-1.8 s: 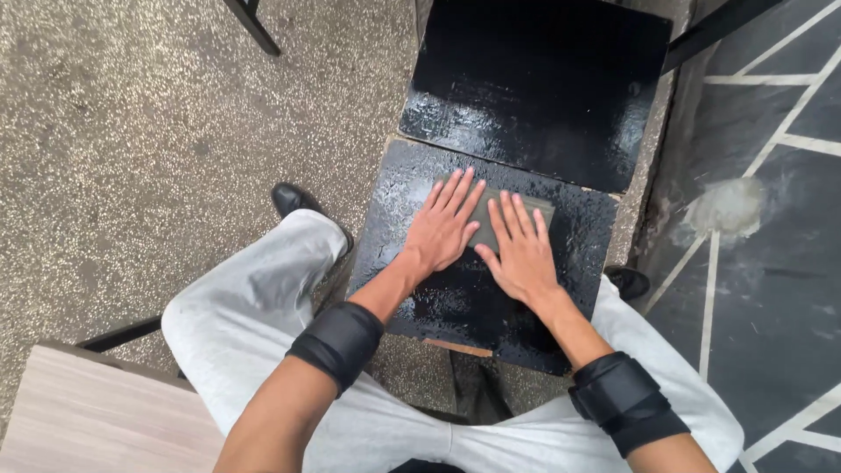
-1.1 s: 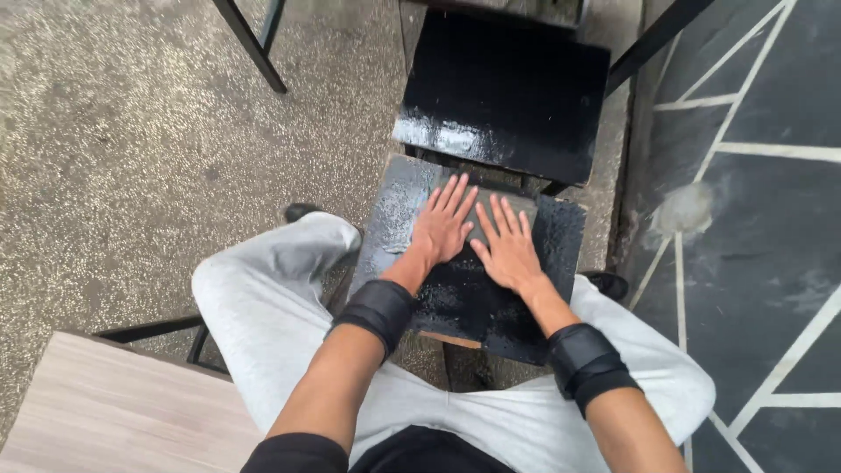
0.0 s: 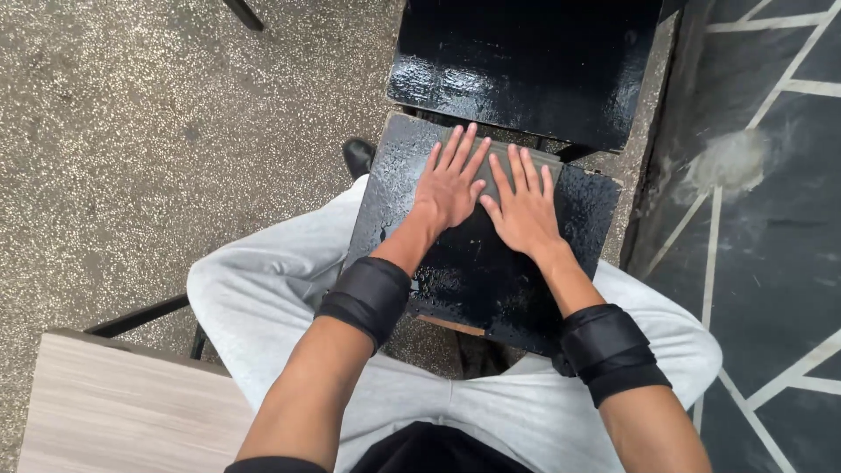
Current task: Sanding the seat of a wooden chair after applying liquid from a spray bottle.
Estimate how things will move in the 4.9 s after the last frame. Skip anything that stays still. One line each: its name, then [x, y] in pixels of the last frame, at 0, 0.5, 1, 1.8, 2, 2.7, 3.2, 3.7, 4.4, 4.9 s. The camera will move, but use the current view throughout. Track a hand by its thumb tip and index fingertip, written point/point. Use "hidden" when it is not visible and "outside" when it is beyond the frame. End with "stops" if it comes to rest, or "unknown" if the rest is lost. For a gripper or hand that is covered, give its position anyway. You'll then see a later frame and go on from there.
folded gray sandpaper: [509, 173] [493, 223] [424, 198] [412, 154] [399, 197] [445, 298] [541, 271] [578, 198] [545, 285] [476, 304]
left hand: [481, 181]/[486, 136] [461, 235]/[464, 189] [400, 218]/[389, 174] [392, 178]/[384, 131] [384, 224]/[375, 176] [434, 327]/[431, 279] [522, 290]/[541, 241] [563, 214]/[579, 170] [525, 297]/[560, 261] [458, 310]/[493, 282]
right hand: [483, 199]/[493, 157] [465, 253]/[475, 209] [405, 234]/[401, 191] [392, 191]/[393, 146] [384, 236]/[384, 192] [443, 341]/[439, 299] [522, 303]/[540, 265] [557, 224]/[579, 189] [563, 333]/[545, 283] [483, 359]/[466, 308]

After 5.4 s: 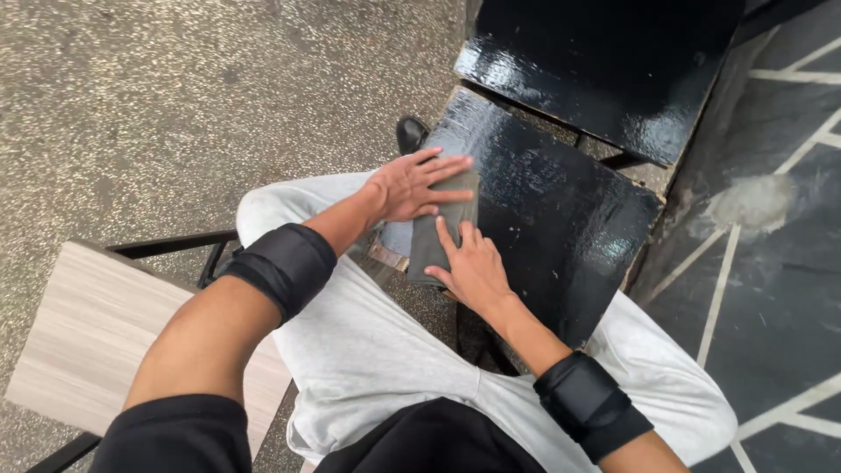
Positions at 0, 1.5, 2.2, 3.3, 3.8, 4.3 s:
folded gray sandpaper: [444, 229] [504, 101] [601, 227] [644, 209] [549, 254] [472, 173]
left hand: [440, 213]/[471, 194] [520, 114]/[525, 73] [607, 262]/[621, 220] [646, 236]/[666, 199] [556, 280]/[563, 234] [489, 183]/[483, 137]
right hand: [429, 273]/[440, 220] [456, 128]/[485, 79] [548, 197]/[581, 150] [588, 229]/[632, 188] [500, 286]/[527, 234] [427, 213]/[441, 163]

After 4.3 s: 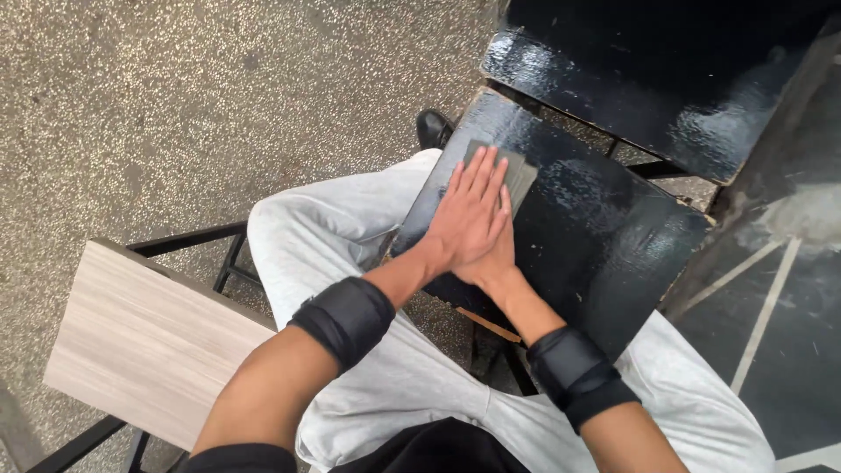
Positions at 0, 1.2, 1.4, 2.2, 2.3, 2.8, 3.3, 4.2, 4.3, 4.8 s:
folded gray sandpaper: [488, 196] [639, 291] [625, 313] [515, 258] [484, 243] [435, 208] [475, 129] [429, 227] [434, 231] [508, 288]
left hand: [506, 209]/[502, 159] [662, 315]/[690, 276] [646, 341]/[673, 308] [519, 280]/[539, 240] [495, 263]/[509, 220] [454, 221]/[460, 175] [501, 121]/[485, 70] [453, 243]/[434, 188] [460, 250]/[442, 197] [529, 332]/[519, 269]
right hand: [439, 236]/[455, 183] [586, 296]/[618, 275] [571, 326]/[598, 302] [448, 286]/[473, 241] [425, 275]/[450, 227] [389, 250]/[409, 191] [428, 179]/[431, 113] [392, 286]/[394, 224] [395, 287]/[398, 227] [504, 337]/[489, 298]

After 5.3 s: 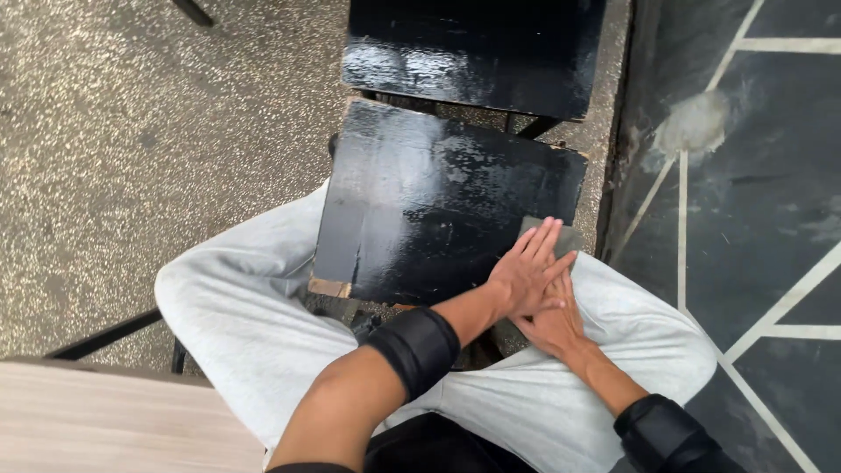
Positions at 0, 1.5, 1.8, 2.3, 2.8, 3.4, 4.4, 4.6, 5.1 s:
folded gray sandpaper: [544, 265] [455, 137] [449, 170] [457, 202] [497, 139] [518, 241] [548, 178] [533, 190] [420, 207]
left hand: [565, 300]/[568, 246] [468, 132]/[469, 104] [461, 192]/[462, 153] [476, 219]/[469, 178] [523, 153]/[520, 114] [537, 261]/[538, 218] [563, 198]/[566, 157] [540, 213]/[540, 171] [438, 226]/[424, 180]
right hand: [508, 318]/[522, 264] [406, 166]/[416, 119] [408, 222]/[414, 169] [420, 253]/[429, 192] [459, 184]/[475, 121] [483, 279]/[495, 223] [508, 225]/[518, 173] [488, 239]/[493, 187] [389, 266]/[388, 205]

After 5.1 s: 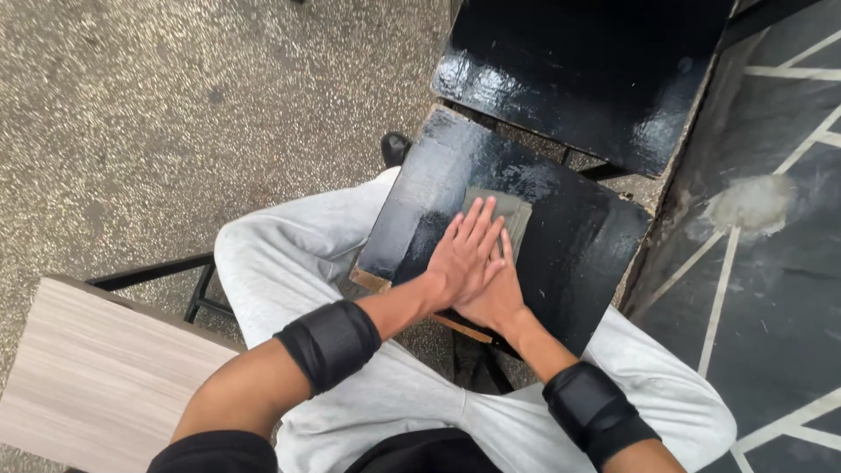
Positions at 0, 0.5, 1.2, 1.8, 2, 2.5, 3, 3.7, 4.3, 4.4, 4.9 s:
folded gray sandpaper: [489, 240] [482, 160] [486, 181] [529, 226] [548, 195] [552, 191] [539, 286] [593, 226] [585, 312] [588, 334] [483, 262]
left hand: [503, 262]/[498, 216] [501, 176]/[495, 137] [502, 203]/[499, 159] [545, 249]/[547, 206] [563, 216]/[565, 175] [566, 208]/[571, 165] [552, 313]/[557, 268] [608, 249]/[616, 206] [592, 341]/[608, 301] [589, 359]/[605, 320] [488, 290]/[492, 246]
right hand: [445, 289]/[459, 231] [434, 208]/[447, 151] [444, 231]/[460, 171] [481, 271]/[503, 214] [494, 242]/[515, 185] [498, 232]/[516, 182] [490, 330]/[512, 273] [540, 273]/[564, 214] [529, 356]/[555, 302] [529, 374]/[549, 322] [438, 315]/[446, 264]

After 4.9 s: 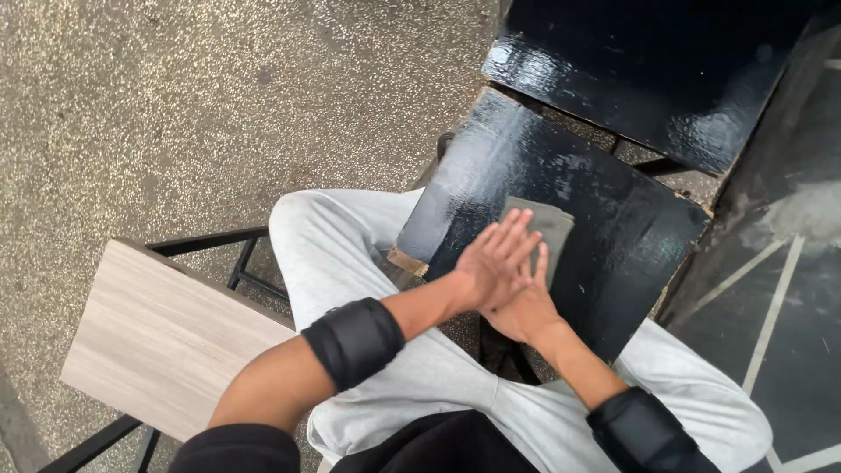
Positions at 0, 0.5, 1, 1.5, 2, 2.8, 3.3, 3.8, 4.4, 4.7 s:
folded gray sandpaper: [528, 250] [481, 118] [460, 148] [434, 228] [540, 272] [634, 188] [556, 154] [472, 132] [434, 192] [460, 172]
left hand: [533, 278]/[539, 233] [502, 139]/[490, 91] [473, 178]/[466, 130] [460, 257]/[446, 207] [559, 305]/[548, 253] [645, 218]/[654, 173] [558, 186]/[561, 151] [477, 154]/[470, 119] [450, 224]/[437, 186] [475, 190]/[458, 151]
right hand: [479, 302]/[488, 250] [442, 190]/[443, 126] [424, 216]/[425, 160] [416, 281]/[412, 229] [515, 324]/[512, 271] [568, 229]/[602, 172] [494, 206]/[519, 148] [426, 186]/[430, 127] [399, 253]/[403, 195] [421, 234]/[427, 167]

